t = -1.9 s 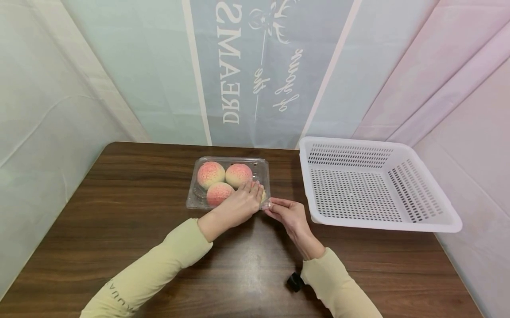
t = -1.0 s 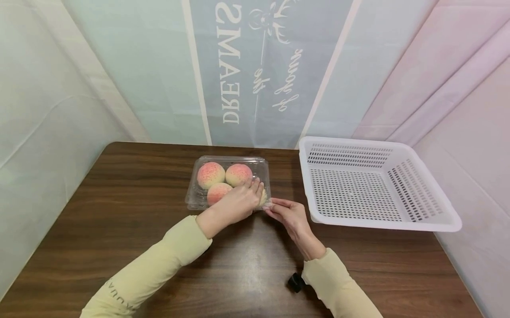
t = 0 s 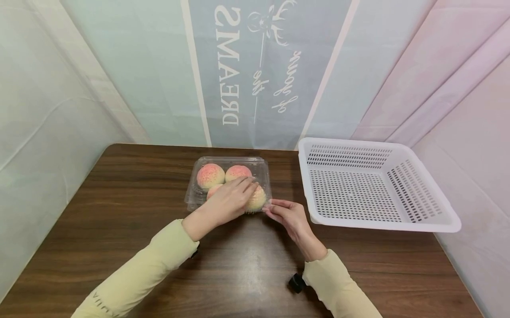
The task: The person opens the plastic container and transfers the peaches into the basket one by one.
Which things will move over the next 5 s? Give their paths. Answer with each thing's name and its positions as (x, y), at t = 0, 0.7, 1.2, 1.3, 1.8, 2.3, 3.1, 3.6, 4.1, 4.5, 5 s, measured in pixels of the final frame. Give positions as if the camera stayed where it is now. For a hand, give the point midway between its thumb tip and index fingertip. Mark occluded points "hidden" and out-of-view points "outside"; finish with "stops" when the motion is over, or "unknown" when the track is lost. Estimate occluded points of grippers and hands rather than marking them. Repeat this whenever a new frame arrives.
left hand: (255, 194) (231, 184) (216, 176) (214, 175) (204, 163) (199, 154) (199, 150) (196, 157) (191, 161) (189, 165) (192, 170)

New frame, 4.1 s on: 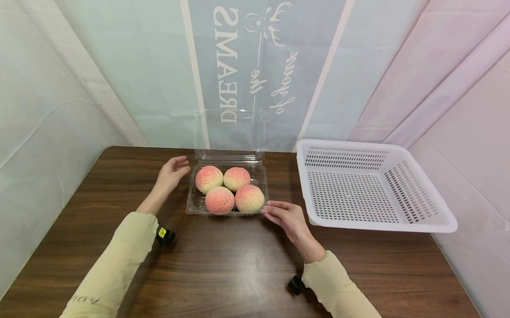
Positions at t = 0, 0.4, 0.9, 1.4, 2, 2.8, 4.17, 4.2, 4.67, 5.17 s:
left hand: (188, 162) (186, 167) (189, 171) (193, 177) (196, 181) stops
right hand: (271, 207) (271, 207) (271, 207) (271, 207) (271, 208) (272, 205) (265, 199) (264, 199) (260, 198) (256, 199)

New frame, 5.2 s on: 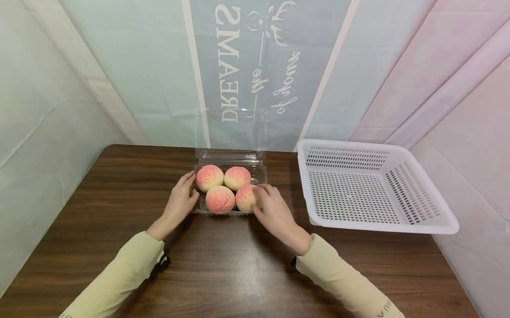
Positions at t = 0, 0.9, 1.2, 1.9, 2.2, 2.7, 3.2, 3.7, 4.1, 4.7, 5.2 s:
pink and yellow peach: (249, 198) (249, 198) (249, 198) (249, 198) (250, 198) (249, 199) (249, 198) (249, 197) (250, 196) (249, 192) (248, 186)
right hand: (257, 199) (247, 198) (245, 198) (241, 198) (243, 201) (243, 201) (243, 199) (243, 198) (243, 199) (244, 196) (243, 189)

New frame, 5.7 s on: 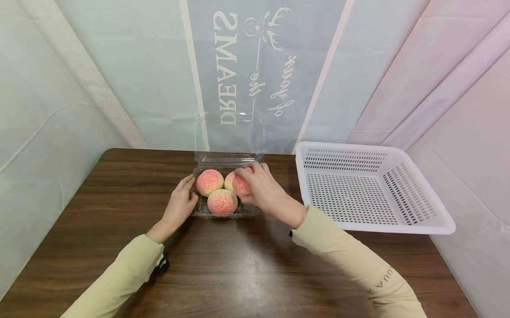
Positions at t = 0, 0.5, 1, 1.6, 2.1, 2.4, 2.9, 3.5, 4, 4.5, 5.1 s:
pink and yellow peach: (246, 183) (247, 178) (251, 174) (257, 168) (265, 164) (270, 162) (278, 159) (287, 157) (295, 154) (303, 150) (310, 150)
right hand: (241, 186) (242, 184) (246, 179) (253, 173) (261, 168) (266, 166) (275, 163) (285, 160) (293, 155) (302, 151) (309, 149)

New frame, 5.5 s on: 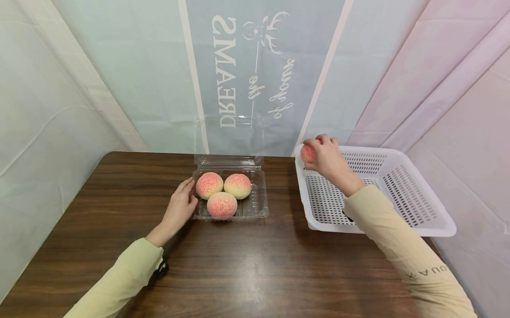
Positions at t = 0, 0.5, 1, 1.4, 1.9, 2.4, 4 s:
pink and yellow peach: (313, 154) (316, 156) (317, 160) (317, 162) (318, 165) (317, 168) (315, 173)
right hand: (310, 153) (314, 155) (315, 159) (315, 164) (315, 168) stops

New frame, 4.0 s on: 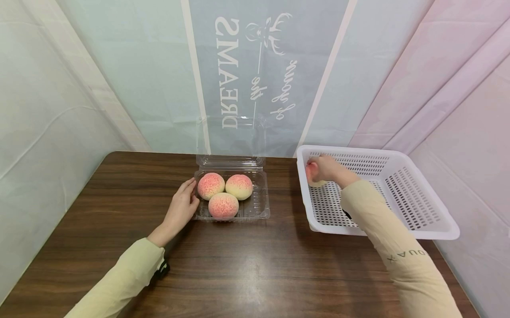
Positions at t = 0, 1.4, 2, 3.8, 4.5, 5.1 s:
right hand: (316, 172) (317, 166) (313, 165) (292, 167) (283, 170) (276, 171)

